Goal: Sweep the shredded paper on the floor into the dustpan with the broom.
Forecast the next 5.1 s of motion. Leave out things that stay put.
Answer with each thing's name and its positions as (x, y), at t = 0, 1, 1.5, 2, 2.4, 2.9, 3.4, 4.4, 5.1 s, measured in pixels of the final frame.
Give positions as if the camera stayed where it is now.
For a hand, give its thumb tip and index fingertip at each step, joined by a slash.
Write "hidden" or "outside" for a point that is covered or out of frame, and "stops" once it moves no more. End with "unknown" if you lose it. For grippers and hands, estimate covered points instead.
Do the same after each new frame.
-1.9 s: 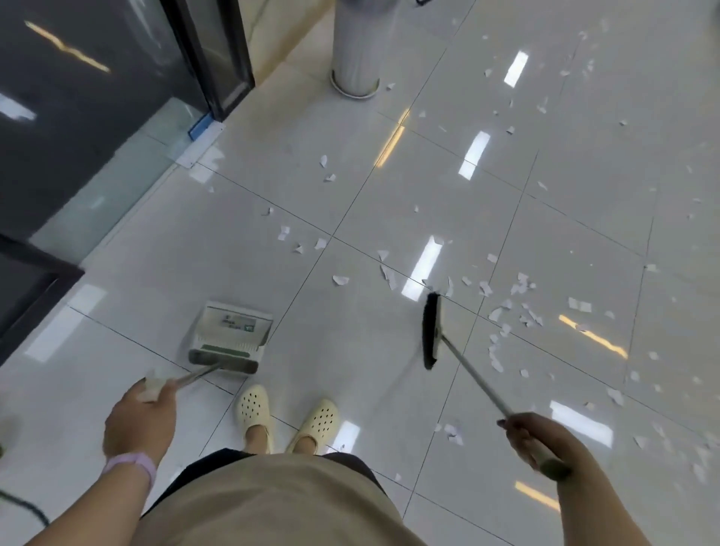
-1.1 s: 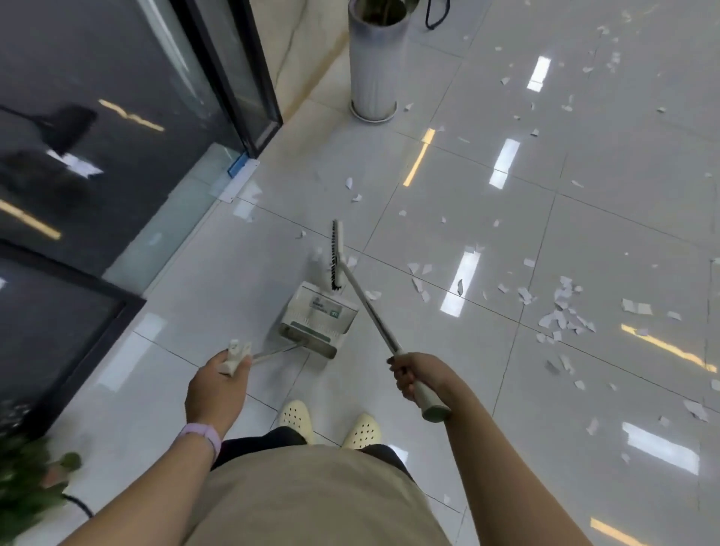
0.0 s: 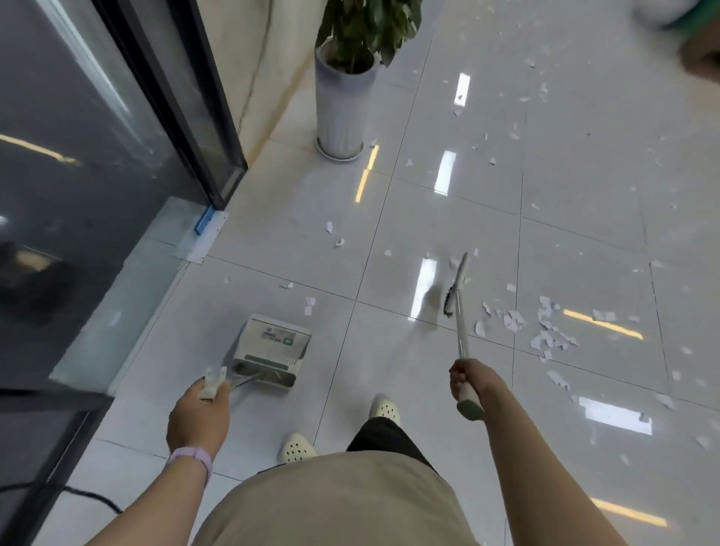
broom with green-tipped handle: (461, 329) (350, 220) (465, 202) (302, 187) (172, 230) (288, 256) (413, 247) hidden (555, 289)
long-handled white dustpan: (270, 353) (263, 255) (296, 239) (231, 253) (140, 291) (137, 292) (267, 243) (321, 262) (414, 243)
left hand: (223, 383)/(223, 390) (240, 291)/(247, 301) (258, 268)/(255, 273) (192, 278)/(189, 283) (94, 318)/(98, 329) (115, 303)/(113, 313) (217, 255)/(218, 266) (288, 269)/(281, 275) (353, 245)/(351, 248)
right hand: (453, 376)/(456, 371) (372, 244)/(375, 241) (461, 216)/(462, 215) (319, 218)/(323, 216) (194, 252)/(200, 246) (318, 276)/(318, 278) (408, 279)/(412, 277) unknown

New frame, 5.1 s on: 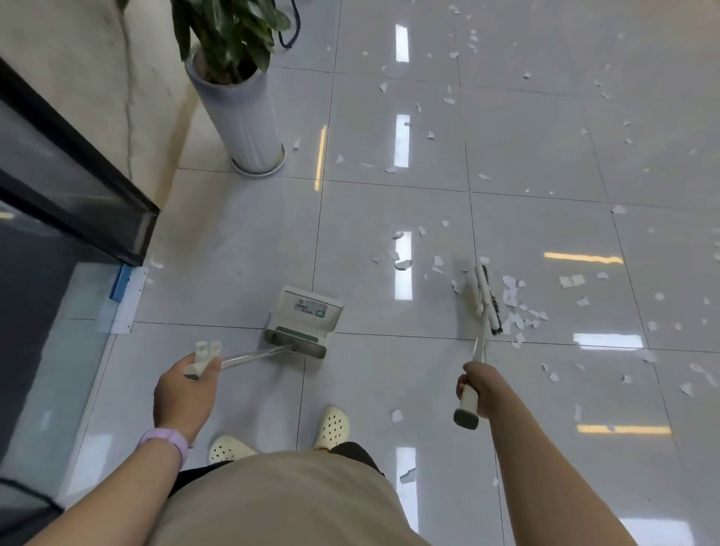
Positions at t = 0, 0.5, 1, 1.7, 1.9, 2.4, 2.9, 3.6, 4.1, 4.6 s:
broom with green-tipped handle: (483, 334) (325, 284) (128, 242) (223, 231) (276, 230) (442, 220) (504, 214) (357, 86) (317, 50) (325, 22)
long-handled white dustpan: (303, 323) (250, 301) (103, 286) (123, 258) (175, 222) (324, 184) (376, 184) (314, 107) (279, 75) (307, 54)
left hand: (217, 358)/(217, 359) (171, 335)/(172, 340) (21, 322)/(26, 331) (66, 271)/(68, 279) (116, 232)/(120, 243) (266, 193)/(267, 201) (307, 175)/(304, 183) (265, 104)/(267, 114) (251, 79)/(250, 90) (284, 66)/(277, 78)
right hand: (464, 376)/(462, 375) (351, 315)/(353, 335) (156, 256)/(143, 259) (249, 249)/(244, 252) (300, 251)/(296, 256) (453, 247)/(452, 251) (486, 241)/(486, 244) (361, 112)/(367, 112) (326, 70)/(334, 65) (335, 28)/(342, 31)

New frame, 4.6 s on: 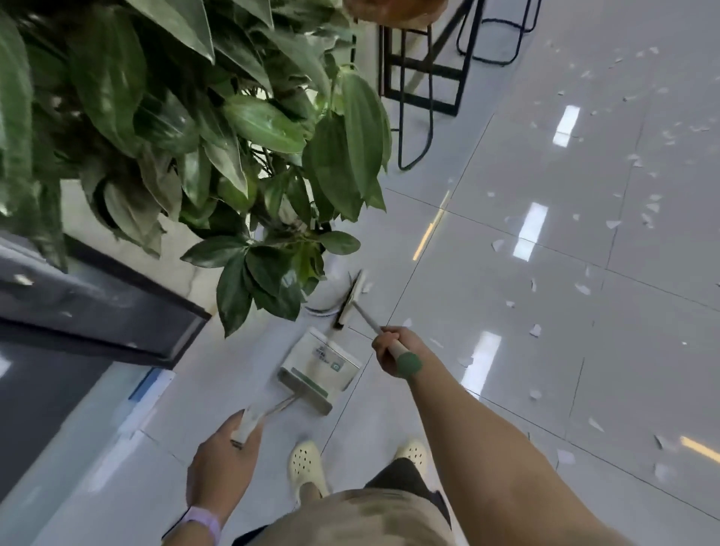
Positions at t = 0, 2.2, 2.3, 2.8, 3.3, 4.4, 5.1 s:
broom with green-tipped handle: (368, 319) outside outside outside outside outside outside
long-handled white dustpan: (318, 371) outside outside outside outside outside outside
left hand: (259, 418)/(254, 413) (535, 527)/(515, 519) outside outside outside outside outside
right hand: (378, 333)/(389, 335) outside outside outside outside outside outside

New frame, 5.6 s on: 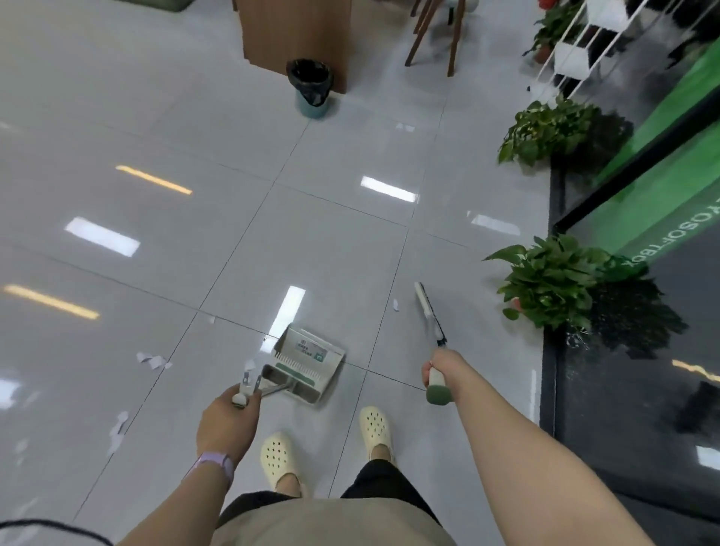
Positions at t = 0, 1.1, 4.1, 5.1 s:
broom with green-tipped handle: (433, 334) (160, 486) outside outside
long-handled white dustpan: (302, 366) outside outside outside
left hand: (257, 389)/(258, 394) outside outside outside
right hand: (436, 357)/(432, 362) (196, 450)/(220, 464) outside outside

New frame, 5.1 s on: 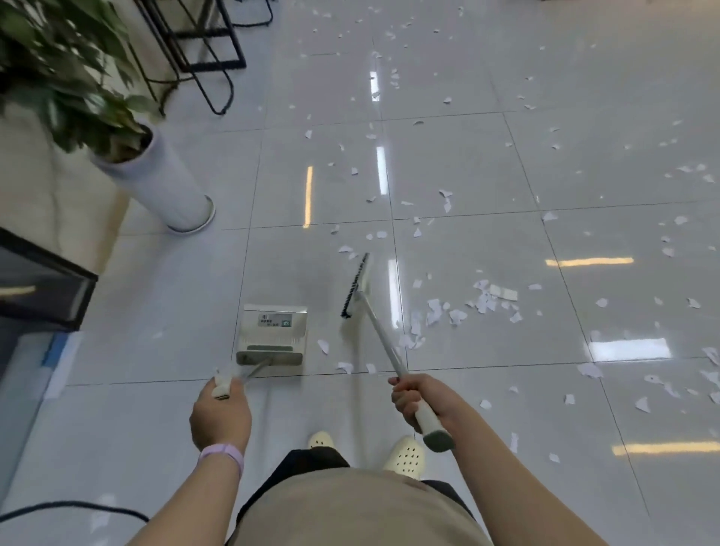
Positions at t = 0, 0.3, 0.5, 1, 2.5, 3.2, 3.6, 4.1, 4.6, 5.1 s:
broom with green-tipped handle: (381, 334) (300, 379) (325, 395) (447, 346) (513, 272) (671, 357) (679, 483) (535, 365) (562, 271) (640, 389)
long-handled white dustpan: (272, 337) (218, 374) (205, 394) (326, 330) (417, 326) (501, 289) (549, 290) (511, 269) (457, 219) (517, 238)
left hand: (229, 380)/(234, 384) (192, 413)/(196, 417) (187, 427)/(192, 430) (285, 353)/(290, 367) (372, 328)/(375, 347) (465, 287)/(467, 298) (513, 273)/(502, 281) (477, 243)/(464, 251) (432, 215)/(426, 223) (500, 234)/(494, 237)
right hand: (395, 394)/(396, 386) (338, 427)/(340, 418) (360, 421)/(362, 416) (477, 376)/(480, 374) (513, 304)/(509, 302) (635, 392)/(633, 389) (612, 480)/(608, 477) (492, 345)/(495, 346) (533, 297)/(542, 298) (602, 409)/(610, 420)

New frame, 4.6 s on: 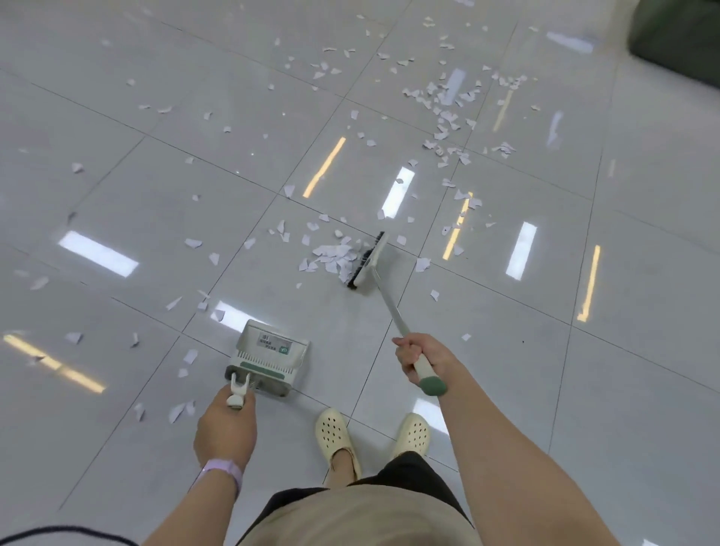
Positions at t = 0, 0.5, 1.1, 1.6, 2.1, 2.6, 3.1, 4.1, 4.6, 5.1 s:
broom with green-tipped handle: (389, 304) (522, 345) (548, 349) (489, 230) (538, 208) (607, 224) (589, 204) (510, 92) (601, 73) (642, 120)
long-handled white dustpan: (268, 359) (331, 314) (437, 295) (415, 280) (454, 245) (493, 206) (457, 175) (457, 117) (496, 120) (513, 100)
left hand: (243, 390)/(248, 403) (317, 331)/(313, 331) (400, 310)/(400, 327) (397, 319)/(401, 331) (431, 269)/(435, 282) (454, 209)/(456, 216) (425, 177)/(424, 182) (433, 133)/(437, 140) (476, 125)/(472, 133) (491, 100)/(483, 112)
right hand: (398, 348)/(404, 343) (528, 392)/(536, 390) (521, 386)/(524, 379) (492, 259)/(495, 253) (561, 247)/(558, 243) (606, 251)/(613, 249) (577, 214)/(580, 217) (519, 106)/(510, 119) (622, 96)/(613, 104) (623, 137)/(628, 130)

